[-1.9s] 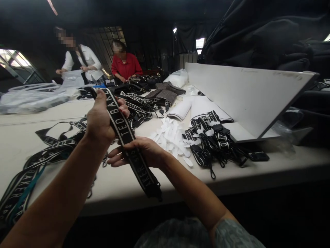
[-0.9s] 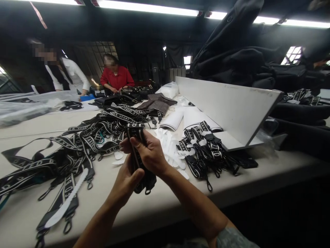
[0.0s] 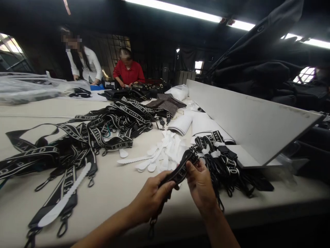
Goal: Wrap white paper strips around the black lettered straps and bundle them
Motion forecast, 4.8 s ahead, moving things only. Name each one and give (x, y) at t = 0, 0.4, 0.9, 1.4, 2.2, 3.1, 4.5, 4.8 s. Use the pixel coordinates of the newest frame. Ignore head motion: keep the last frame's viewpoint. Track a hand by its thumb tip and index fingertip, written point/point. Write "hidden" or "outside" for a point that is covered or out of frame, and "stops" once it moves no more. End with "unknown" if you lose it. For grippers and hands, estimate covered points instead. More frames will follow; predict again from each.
black lettered strap: (175, 176) (110, 132) (117, 138) (128, 142) (141, 157) (144, 154) (139, 156) (142, 158)
white paper strip: hidden hidden (137, 157) (143, 154) (152, 147) (156, 151) (142, 150) (135, 148)
left hand: (174, 180)/(177, 185) (112, 131)/(115, 135) (117, 136)/(120, 139) (128, 141)/(131, 143) (141, 150)/(147, 152) (146, 152)/(146, 155) (144, 151)/(142, 152) (144, 151)/(143, 149)
right hand: (188, 163)/(191, 161) (163, 156)/(168, 147) (138, 160)/(146, 159) (149, 141)/(153, 149) (156, 137)/(148, 145) (153, 146)/(155, 152) (148, 153)/(149, 152) (144, 154)/(145, 155)

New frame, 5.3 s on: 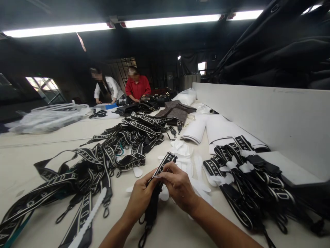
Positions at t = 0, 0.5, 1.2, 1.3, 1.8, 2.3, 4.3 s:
black lettered strap: (157, 186) (162, 194) (159, 202) (158, 204) (160, 206) (158, 203) (244, 152)
white paper strip: (156, 175) (159, 173) (159, 180) (158, 181) (160, 183) (158, 183) (247, 152)
left hand: (161, 175)/(164, 171) (164, 178)/(163, 172) (159, 176)/(160, 182) (158, 175)/(159, 182) (160, 179)/(162, 183) (161, 177)/(157, 183) unknown
right hand: (162, 176)/(155, 178) (161, 174)/(162, 176) (161, 180)/(163, 183) (160, 181)/(163, 184) (162, 179)/(163, 177) (163, 181)/(163, 180) (249, 149)/(249, 143)

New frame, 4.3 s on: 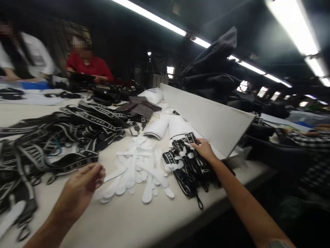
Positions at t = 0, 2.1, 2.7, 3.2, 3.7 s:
black lettered strap: hidden hidden (50, 237) outside outside

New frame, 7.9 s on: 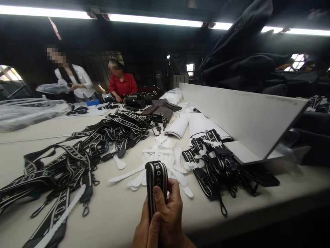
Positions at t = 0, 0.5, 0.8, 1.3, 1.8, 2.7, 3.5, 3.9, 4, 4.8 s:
black lettered strap: (156, 187) (180, 208) (130, 155) (118, 155) (135, 164) (131, 170) (131, 185) (131, 186) (130, 185) (139, 182)
white paper strip: hidden hidden hidden (141, 167) (155, 145) (141, 166) (140, 166) (139, 162) (137, 163) (141, 165)
right hand: (157, 187)/(158, 186) (179, 203)/(183, 184) (160, 152)/(158, 149) (147, 162)/(148, 159) (152, 138)/(155, 143) (137, 173)/(137, 163) (140, 166)/(136, 170) (139, 166)/(137, 168) (138, 167)/(135, 168) (144, 167)/(145, 170)

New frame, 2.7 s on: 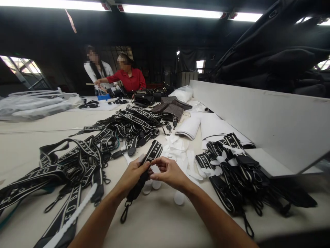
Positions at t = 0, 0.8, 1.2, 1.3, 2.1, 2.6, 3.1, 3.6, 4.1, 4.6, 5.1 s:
black lettered strap: (144, 172) (145, 189) (144, 190) (144, 189) (151, 185) (151, 188) (154, 188) (158, 189) (156, 187) (155, 188) (151, 177)
left hand: (154, 161)/(152, 166) (161, 171)/(159, 179) (160, 172)/(157, 180) (161, 175)/(158, 181) (155, 169)/(156, 169) (156, 164)/(157, 168) (156, 165)/(156, 169) (158, 169)/(159, 170) (159, 169)/(154, 172) (158, 166)/(156, 169) (149, 159)/(146, 162)
right hand: (151, 176)/(151, 165) (154, 169)/(150, 172) (153, 168)/(150, 170) (152, 169)/(149, 171) (156, 169)/(157, 172) (157, 166)/(159, 170) (156, 168)/(159, 169) (161, 168)/(161, 169) (160, 170)/(158, 171) (157, 164)/(161, 172) (156, 163)/(160, 171)

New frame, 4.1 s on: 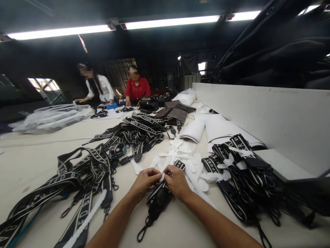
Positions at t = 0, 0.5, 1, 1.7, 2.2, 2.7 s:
black lettered strap: (162, 193) (161, 194) (157, 183) (161, 192) outside (257, 153)
white paper strip: (162, 176) (162, 175) (156, 170) (157, 174) outside (259, 152)
left hand: (164, 174)/(160, 177) (163, 171)/(161, 175) (154, 165)/(151, 168) (153, 170)/(151, 173) unknown
right hand: (166, 175)/(164, 177) (162, 169)/(166, 178) (161, 168)/(165, 176) (164, 175)/(164, 181) outside (259, 151)/(256, 152)

